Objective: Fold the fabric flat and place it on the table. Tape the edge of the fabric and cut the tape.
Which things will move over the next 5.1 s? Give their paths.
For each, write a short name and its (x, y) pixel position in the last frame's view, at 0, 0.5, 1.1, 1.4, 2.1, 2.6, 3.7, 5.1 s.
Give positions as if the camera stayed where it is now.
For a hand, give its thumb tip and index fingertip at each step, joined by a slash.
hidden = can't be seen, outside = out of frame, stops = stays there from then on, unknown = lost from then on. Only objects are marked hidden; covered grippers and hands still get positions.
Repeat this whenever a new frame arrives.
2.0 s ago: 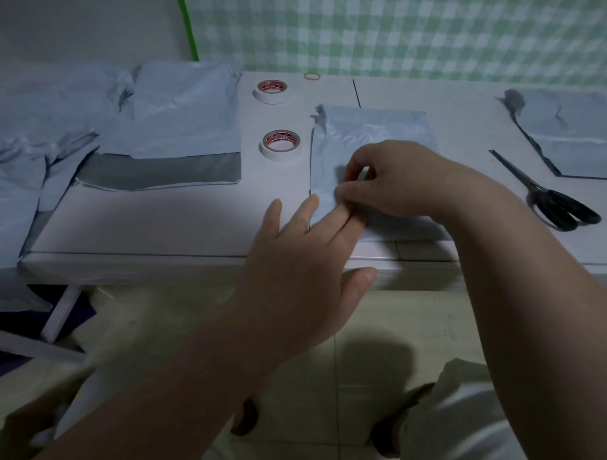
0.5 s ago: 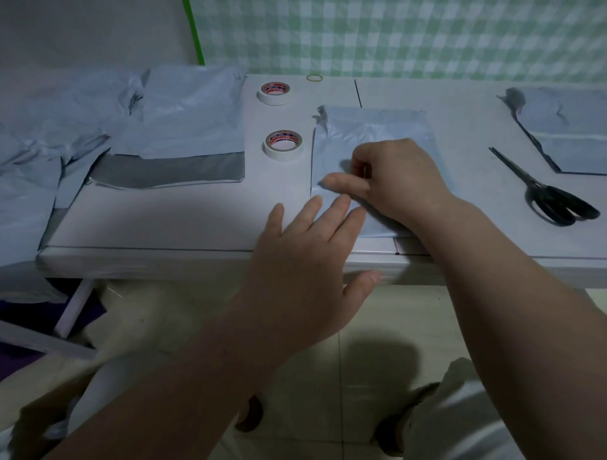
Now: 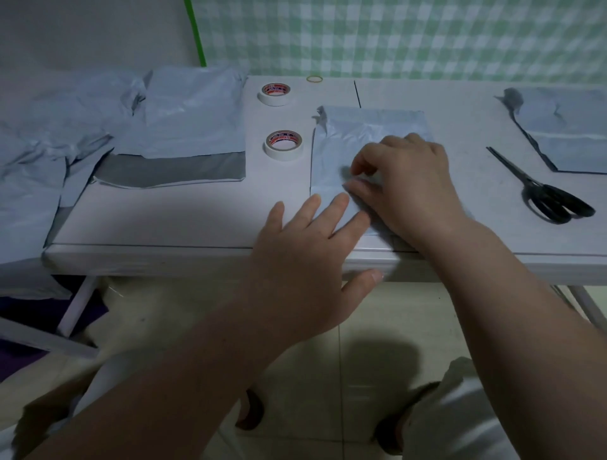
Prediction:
light blue folded fabric sheet: (377, 169) (423, 201) (467, 215) (461, 209) (449, 216) (441, 234) (428, 195) (428, 182)
left hand: (373, 269)/(354, 220) (384, 278)/(383, 209) (412, 279)/(383, 225) (428, 281)/(399, 243) (406, 263)/(374, 238) (346, 263)/(314, 241) (359, 220)/(359, 225) (282, 160)/(288, 150)
right hand: (347, 176)/(358, 172) (389, 249)/(383, 229) (436, 248)/(445, 253) (439, 257)/(444, 245) (419, 262)/(432, 243) (422, 263)/(436, 249) (391, 217)/(377, 225) (439, 204)/(464, 182)

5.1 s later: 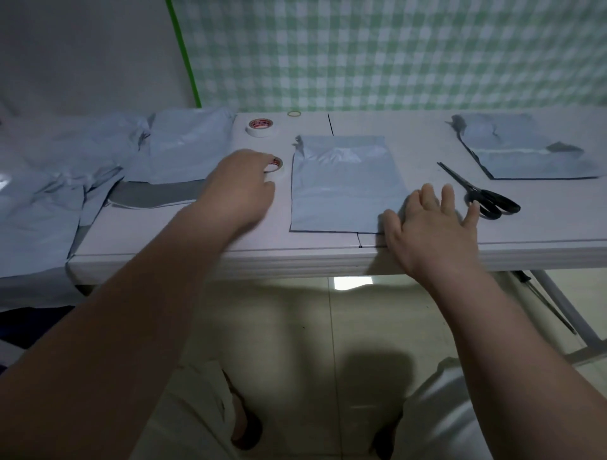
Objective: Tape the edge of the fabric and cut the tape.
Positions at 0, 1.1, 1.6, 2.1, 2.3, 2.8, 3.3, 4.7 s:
white tape roll with red core: (271, 168) (355, 194) (352, 204) (353, 208) (345, 208) (354, 202) (364, 161) (357, 162)
left hand: (266, 180)/(272, 172) (332, 214)/(329, 168) (320, 197)/(330, 179) (310, 201)/(316, 207) (308, 197)/(316, 210) (320, 188)/(327, 201) (293, 162)/(293, 159) (305, 173)/(309, 181)
right hand: (395, 208)/(417, 190) (375, 179)/(366, 191) (366, 186)/(368, 199) (365, 174)/(338, 198) (364, 180)/(341, 196) (354, 160)/(335, 207) (345, 125)/(342, 143) (331, 156)/(352, 162)

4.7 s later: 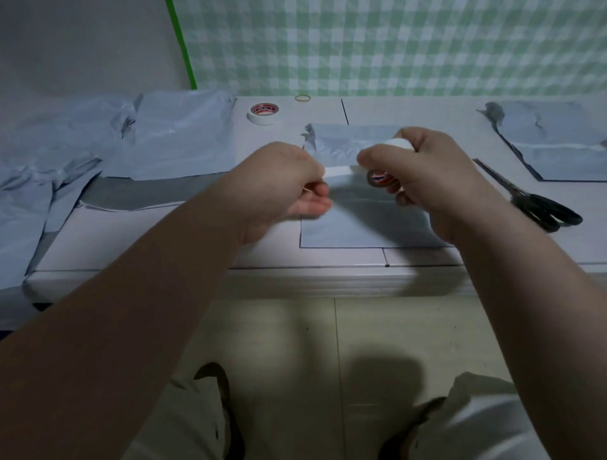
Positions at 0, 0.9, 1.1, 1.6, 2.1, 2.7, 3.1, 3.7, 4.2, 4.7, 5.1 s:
white tape roll with red core: (390, 161) (362, 175) (360, 177) (357, 180) (350, 182) (350, 181) (354, 182) (372, 182) (378, 182) (372, 181) (372, 183)
left hand: (319, 172)/(324, 182) (302, 184)/(301, 203) (297, 184)/(298, 202) (306, 181)/(299, 191) (308, 182)/(300, 187) (318, 225)/(312, 208) (331, 227)/(310, 210) (342, 224)/(317, 191) (343, 227)/(328, 197) (353, 222)/(332, 202) (365, 231)/(337, 203)
right hand: (354, 152)/(380, 159) (334, 183)/(358, 179) (331, 182)/(359, 179) (327, 187)/(354, 177) (324, 194)/(350, 174) (319, 189)/(348, 170) (359, 187)/(357, 187) (395, 177)/(382, 169) (391, 180)/(377, 139) (381, 173)/(376, 150) (383, 176)/(373, 152)

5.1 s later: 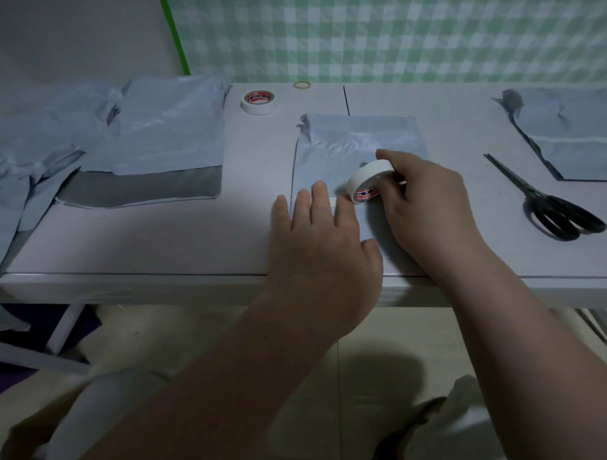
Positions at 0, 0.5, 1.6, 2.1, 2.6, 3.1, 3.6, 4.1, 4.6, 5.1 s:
white tape roll with red core: (370, 181) (367, 178) (390, 185) (391, 184) (392, 183) (409, 183) (432, 181) (433, 181) (419, 184) (420, 185)
left hand: (359, 235)/(331, 202) (363, 233)/(335, 196) (367, 228)/(358, 182) (353, 221)/(326, 198) (378, 224)/(366, 196) (388, 231)/(361, 190) (386, 233)/(362, 191) (393, 225)/(375, 186) (407, 223)/(388, 189) (342, 214)/(327, 195)
right hand: (382, 173)/(372, 147) (383, 169)/(369, 144) (413, 191)/(392, 160) (416, 185)/(387, 150) (414, 184)/(388, 142) (437, 178)/(426, 163) (473, 191)/(454, 171) (454, 176)/(446, 147) (452, 184)/(422, 153) (462, 191)/(429, 155)

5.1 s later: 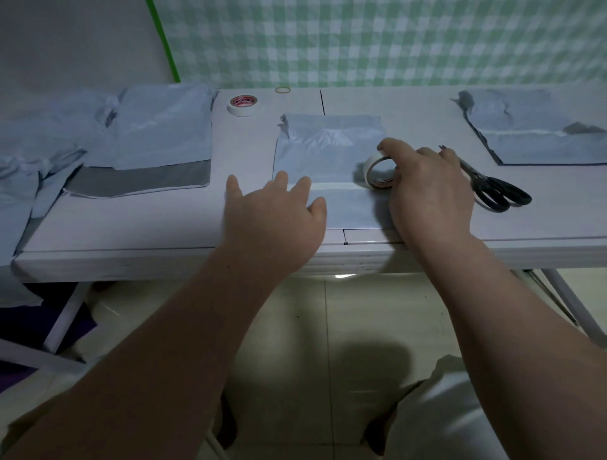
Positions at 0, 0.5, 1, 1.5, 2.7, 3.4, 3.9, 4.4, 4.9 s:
white tape roll with red core: (381, 171) (384, 169) (405, 169) (414, 167) (407, 169) (417, 170) (426, 170) (417, 168) (413, 168)
left hand: (314, 195)/(302, 183) (369, 203)/(355, 177) (374, 205)/(357, 173) (381, 203)/(375, 170) (310, 192)/(293, 185) (398, 203)/(388, 178) (404, 200)/(388, 187) (404, 197)/(393, 192) (317, 193)/(314, 171)
right hand: (414, 174)/(387, 146) (413, 172)/(389, 139) (436, 165)/(405, 135) (444, 168)/(420, 136) (443, 177)/(418, 141) (446, 171)/(424, 137) (457, 171)/(439, 134) (441, 171)/(427, 138) (452, 173)/(427, 142)

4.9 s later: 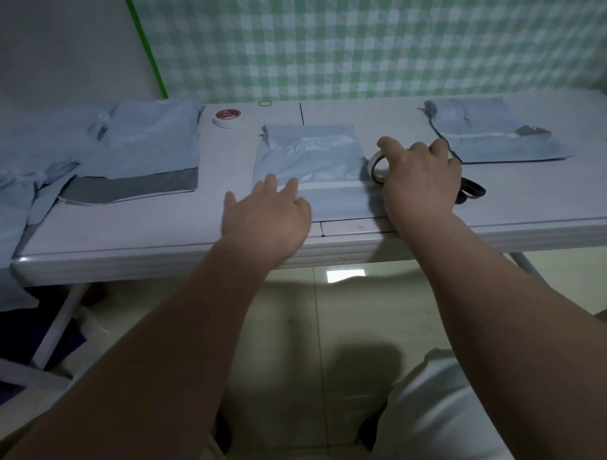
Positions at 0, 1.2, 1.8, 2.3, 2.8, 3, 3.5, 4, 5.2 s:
white tape roll with red core: (381, 168) (369, 159) (360, 162) (359, 161) (358, 160) (357, 160) (356, 161) (353, 162) (221, 163)
black-handled scissors: (469, 189) (469, 189) (429, 176) (433, 190) (427, 198) (419, 196) (413, 195) (409, 197) (435, 184)
left hand: (295, 192)/(294, 174) (359, 171)/(362, 168) (350, 167)/(355, 165) (351, 171)/(355, 164) (351, 170)/(357, 163) (348, 170)/(355, 163) (349, 172)/(353, 164) (343, 171)/(351, 163) (209, 164)/(207, 156)
right hand: (414, 171)/(392, 145) (410, 166)/(406, 159) (432, 187)/(435, 170) (431, 171)/(432, 204) (413, 181)/(419, 205) (407, 180)/(398, 199) (402, 181)/(399, 201) (397, 183)/(401, 203) (372, 168)/(396, 175)

